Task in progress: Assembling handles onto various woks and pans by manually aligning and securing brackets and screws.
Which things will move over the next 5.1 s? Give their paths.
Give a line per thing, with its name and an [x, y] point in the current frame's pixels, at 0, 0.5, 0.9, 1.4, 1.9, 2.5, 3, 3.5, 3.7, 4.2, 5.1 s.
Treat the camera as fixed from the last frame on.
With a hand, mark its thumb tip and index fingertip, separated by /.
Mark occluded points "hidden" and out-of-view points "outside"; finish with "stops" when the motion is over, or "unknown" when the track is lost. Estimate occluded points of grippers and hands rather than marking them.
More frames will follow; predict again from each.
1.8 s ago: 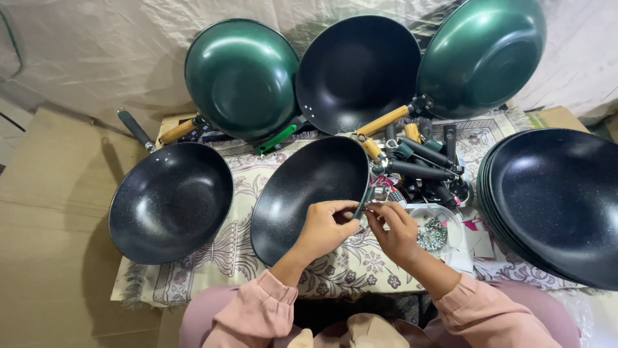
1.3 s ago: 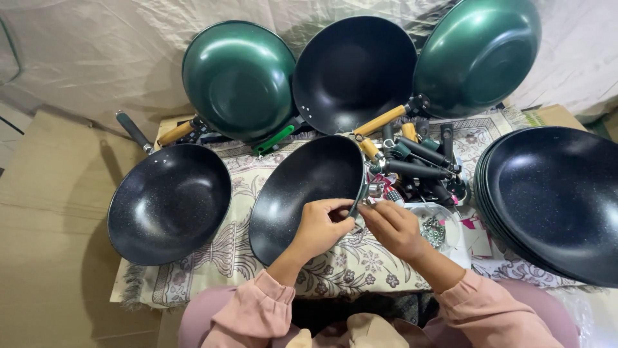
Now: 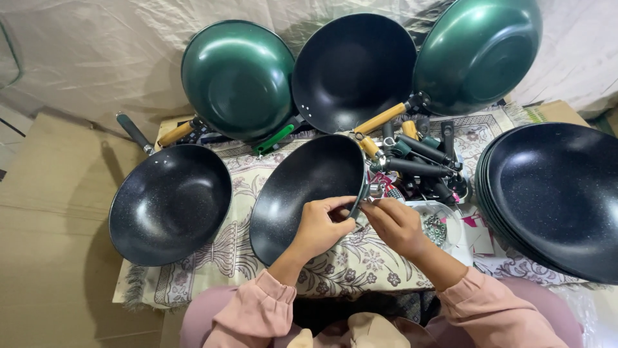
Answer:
silver metal handle bracket: [373, 191] [373, 193] [374, 194] [375, 194] [374, 191] [377, 192] [389, 212] [384, 214] [382, 215] stops
left hand: [350, 221]/[355, 199] [353, 223]/[358, 201] [353, 222]/[358, 200] [355, 224]/[358, 200] [354, 225]/[356, 203] [356, 224]/[358, 204] [368, 236]/[367, 217] [365, 242]/[365, 228] [364, 242]/[362, 226] [369, 233]/[356, 215] [420, 226]/[418, 225]
right hand: [367, 206]/[362, 208] [364, 207]/[364, 206] [366, 209]/[368, 206] [366, 210]/[367, 209] [363, 206]/[365, 203] [370, 206]/[369, 201] [383, 188]/[377, 198] [377, 212]/[374, 203] [375, 216]/[373, 202] [393, 199]/[391, 191] [429, 220]/[430, 223]

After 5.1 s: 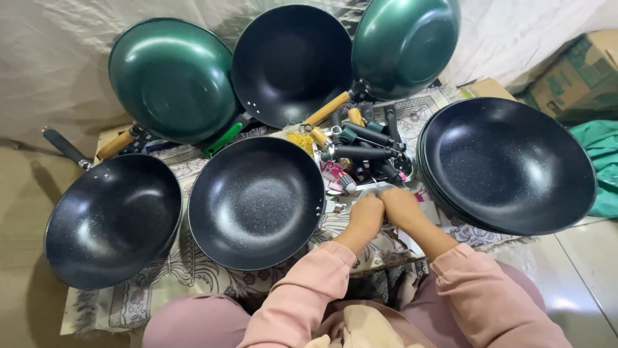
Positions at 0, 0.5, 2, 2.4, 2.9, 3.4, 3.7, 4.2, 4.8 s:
left hand: [376, 209]/[375, 208] [377, 208]/[376, 205] [314, 197]/[310, 191] [311, 192]/[311, 186] [313, 190]/[311, 187] [315, 194]/[312, 191] [316, 204]/[316, 198] stops
right hand: [384, 202]/[386, 205] [385, 199]/[386, 204] [313, 191]/[316, 193] [318, 191]/[319, 192] [313, 193]/[313, 187] [320, 194]/[320, 190] [327, 198]/[328, 187] [328, 203]/[331, 188] [328, 203]/[330, 189]

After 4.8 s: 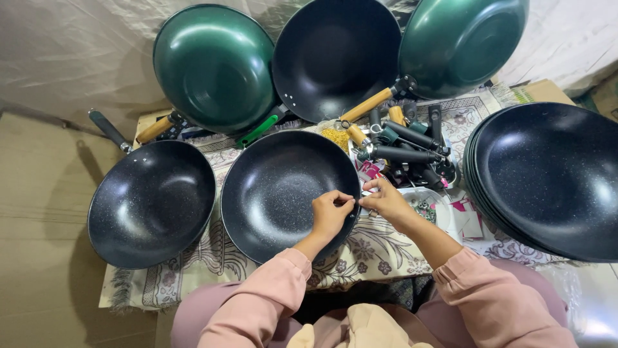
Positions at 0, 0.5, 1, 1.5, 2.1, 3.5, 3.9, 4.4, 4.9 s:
left hand: [352, 201]/[351, 198] [352, 201]/[352, 193] [352, 200]/[349, 191] [353, 201]/[349, 194] [351, 203]/[354, 193] [415, 217]/[415, 217] [416, 224]/[414, 207] stops
right hand: [362, 204]/[365, 189] [362, 203]/[364, 189] [362, 204]/[363, 190] [361, 203]/[363, 189] [364, 202]/[364, 186] [416, 207]/[416, 206] stops

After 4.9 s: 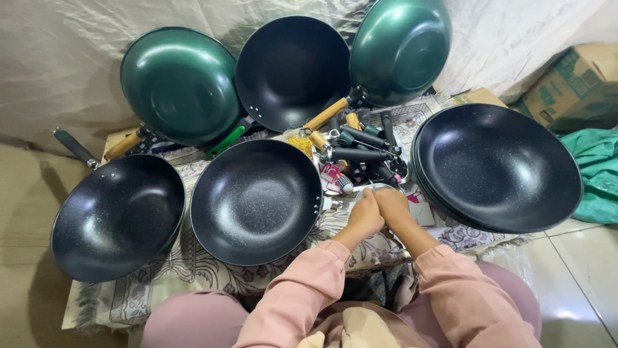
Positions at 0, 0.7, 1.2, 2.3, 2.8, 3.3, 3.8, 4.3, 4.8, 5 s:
black speckled wok with green exterior: [256, 202] [256, 202] [253, 201] [247, 181] [252, 180] [252, 182] stops
silver metal handle bracket: [331, 203] [331, 203] [331, 203] [295, 176] [304, 175] stops
left hand: [374, 214]/[370, 198] [341, 202]/[343, 185] [323, 224]/[311, 196] [283, 191]/[285, 162] [286, 197]/[289, 165] [289, 198]/[291, 166] [286, 203]/[289, 170] stops
right hand: [376, 200]/[376, 203] [355, 193]/[358, 192] [328, 189]/[328, 189] [307, 166]/[306, 166] [298, 165]/[298, 161] [299, 171]/[300, 167] [290, 173]/[293, 175] [299, 167]/[292, 170] stops

